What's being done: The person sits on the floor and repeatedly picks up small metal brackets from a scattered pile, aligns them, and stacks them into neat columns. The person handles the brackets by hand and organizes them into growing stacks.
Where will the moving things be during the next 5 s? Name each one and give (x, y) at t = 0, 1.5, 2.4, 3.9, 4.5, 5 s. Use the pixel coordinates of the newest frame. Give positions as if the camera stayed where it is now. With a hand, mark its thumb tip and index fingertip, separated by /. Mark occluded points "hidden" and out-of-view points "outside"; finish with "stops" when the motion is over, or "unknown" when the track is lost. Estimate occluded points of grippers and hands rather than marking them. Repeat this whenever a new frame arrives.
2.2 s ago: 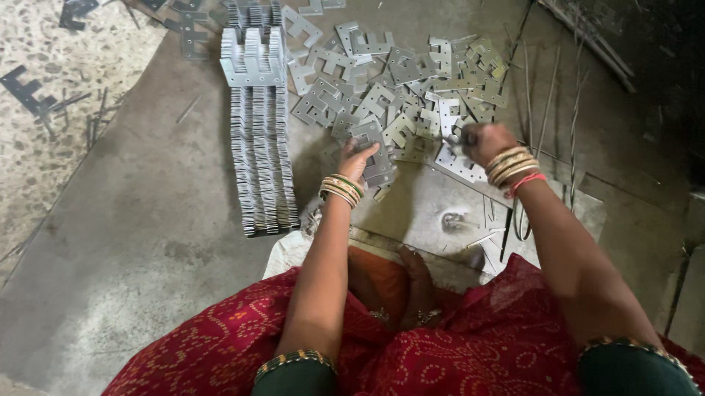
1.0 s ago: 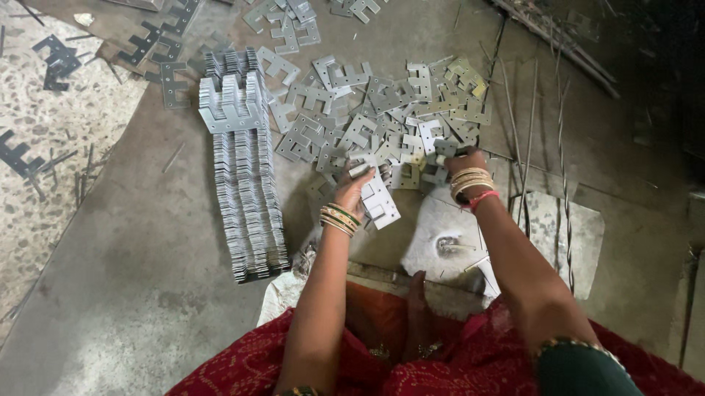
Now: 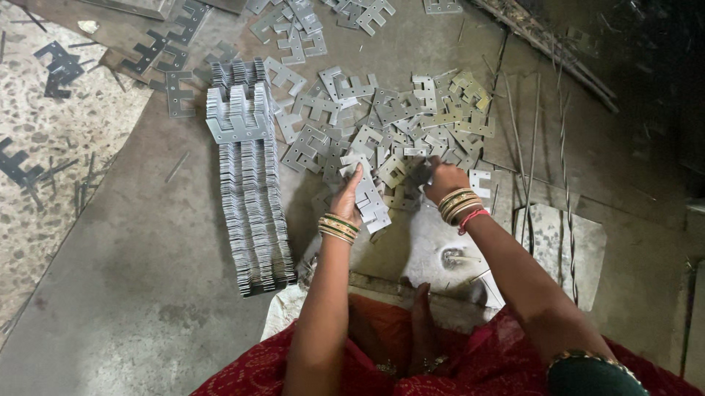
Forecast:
bunch of E-shaped metal plates: (368, 198) (349, 194) (359, 195) (359, 197) (361, 192) (345, 186)
left hand: (361, 170)/(364, 171) (323, 160)/(351, 166) (332, 158)/(366, 167) (329, 164)/(360, 171) (341, 160)/(359, 165) (332, 169)/(338, 164)
right hand: (428, 188)/(435, 165) (404, 178)/(393, 163) (409, 178)/(412, 159) (436, 166)/(450, 157) (428, 158)/(426, 145) (412, 177)/(405, 155)

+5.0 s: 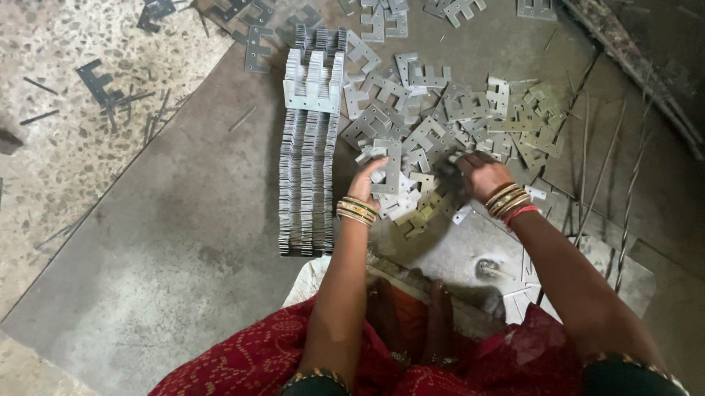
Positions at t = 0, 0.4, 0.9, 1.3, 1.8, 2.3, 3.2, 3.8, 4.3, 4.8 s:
bunch of E-shaped metal plates: (392, 179) (384, 170) (370, 165) (371, 170) (375, 170) (382, 174) (390, 177) (387, 177) (376, 167) (350, 166)
left hand: (383, 159)/(390, 156) (366, 143)/(384, 146) (349, 132)/(370, 137) (353, 133)/(374, 147) (349, 137)/(382, 146) (358, 141)/(388, 149) (374, 143)/(395, 151) (371, 146)/(389, 151) (356, 143)/(369, 143) (330, 143)/(338, 139)
right hand: (463, 186)/(461, 162) (417, 198)/(423, 178) (415, 208)/(425, 181) (425, 176)/(427, 161) (441, 187)/(444, 171) (424, 190)/(448, 171) (459, 194)/(457, 185) (429, 199)/(433, 182) (417, 155)/(412, 125) (394, 178)/(387, 135)

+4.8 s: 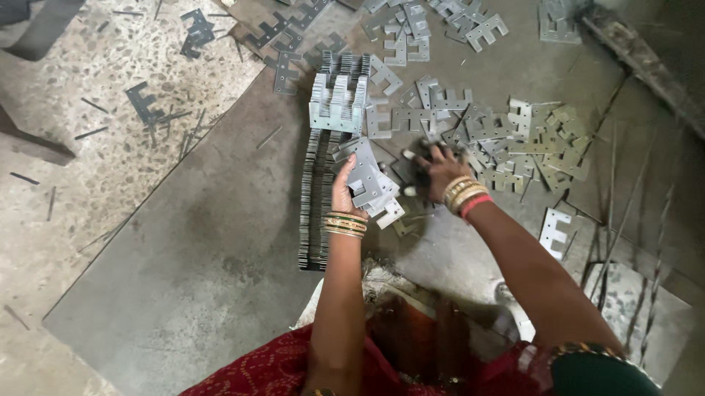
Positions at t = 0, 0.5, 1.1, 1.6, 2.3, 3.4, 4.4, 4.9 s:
bunch of E-shaped metal plates: (370, 181) (395, 180) (419, 191) (425, 188) (426, 188) (420, 190) (408, 197) (414, 195)
left hand: (351, 159)/(359, 155) (375, 152)/(390, 155) (418, 175)/(423, 168) (424, 162)/(435, 170) (419, 164)/(430, 165) (419, 168)/(425, 172) (406, 177)/(416, 175) (406, 171)/(416, 171)
right hand: (413, 194)/(408, 152) (460, 190)/(448, 162) (488, 172)/(486, 161) (471, 180)/(470, 171) (476, 206)/(472, 192) (489, 230)/(502, 204) (473, 176)/(504, 161) (461, 168)/(470, 160)

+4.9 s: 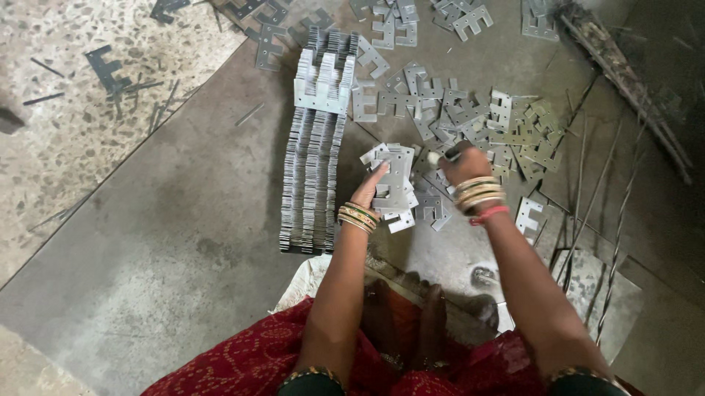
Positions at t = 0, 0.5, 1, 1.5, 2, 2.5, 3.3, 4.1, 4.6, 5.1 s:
bunch of E-shaped metal plates: (393, 185) (386, 181) (388, 179) (388, 176) (376, 168) (370, 166) (378, 175) (384, 185) (394, 187) (396, 184)
left hand: (386, 161)/(396, 162) (378, 158)/(389, 160) (386, 161)/(391, 160) (377, 154)/(386, 154) (372, 149)/(379, 149) (364, 148)/(371, 146) (377, 160)/(381, 157) (383, 169)/(388, 168) (389, 172)/(396, 167) (399, 176)/(405, 169)
right hand: (440, 160)/(448, 153) (438, 171)/(441, 164) (424, 215)/(426, 192) (430, 177)/(440, 165) (431, 176)/(446, 172) (380, 203)/(384, 180) (515, 196)/(509, 185) (446, 164)/(448, 151) (428, 184)/(440, 167) (422, 186)/(421, 176)

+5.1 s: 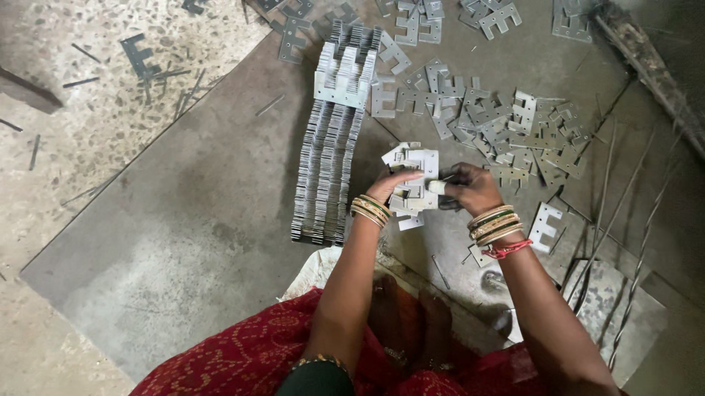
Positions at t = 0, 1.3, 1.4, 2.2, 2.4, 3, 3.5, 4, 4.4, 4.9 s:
bunch of E-shaped metal plates: (413, 183) (416, 201) (418, 201) (420, 197) (419, 195) (335, 114) (338, 137) stops
left hand: (417, 174)/(423, 168) (375, 146)/(402, 140) (375, 145)/(402, 136) (412, 183)/(404, 165) (410, 183)/(409, 162) (313, 102)/(304, 82) (410, 131)/(407, 114) (396, 135)/(395, 130) (404, 181)/(402, 181) (409, 177)/(409, 174)
right hand: (439, 186)/(439, 176) (411, 221)/(443, 173) (410, 218)/(444, 170) (428, 213)/(432, 180) (429, 210)/(432, 178) (334, 148)/(332, 97) (505, 128)/(532, 111) (544, 148)/(553, 144) (498, 183)/(501, 160) (490, 190)/(501, 175)

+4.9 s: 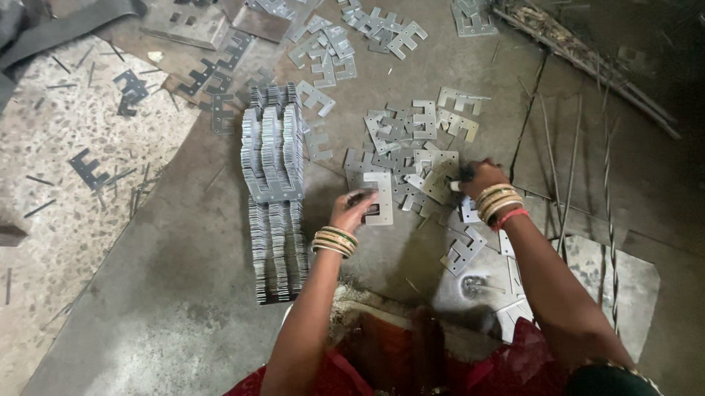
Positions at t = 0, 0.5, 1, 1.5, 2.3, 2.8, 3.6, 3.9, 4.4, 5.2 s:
small bunch of E-shaped metal plates: (378, 198) (387, 208) (384, 206) (388, 211) (376, 214) stops
E-shaped metal plate: (438, 174) (444, 188) hidden hidden hidden hidden hidden hidden hidden hidden
left hand: (374, 197)/(375, 194) (388, 198)/(384, 186) (388, 200)/(372, 190) (391, 205)/(382, 190) (354, 188)/(375, 192) (362, 190)/(385, 190) (364, 193)/(395, 199) (363, 191)/(392, 195) (356, 193)/(388, 198) (358, 189)/(390, 191)
right hand: (457, 187)/(463, 169) (459, 187)/(458, 177) (434, 196)/(439, 186) (464, 195)/(467, 180) (437, 202)/(412, 182) (447, 179)/(447, 165) (456, 206)/(456, 179) (444, 206)/(436, 182) (449, 178)/(452, 153) (443, 192)/(438, 176)

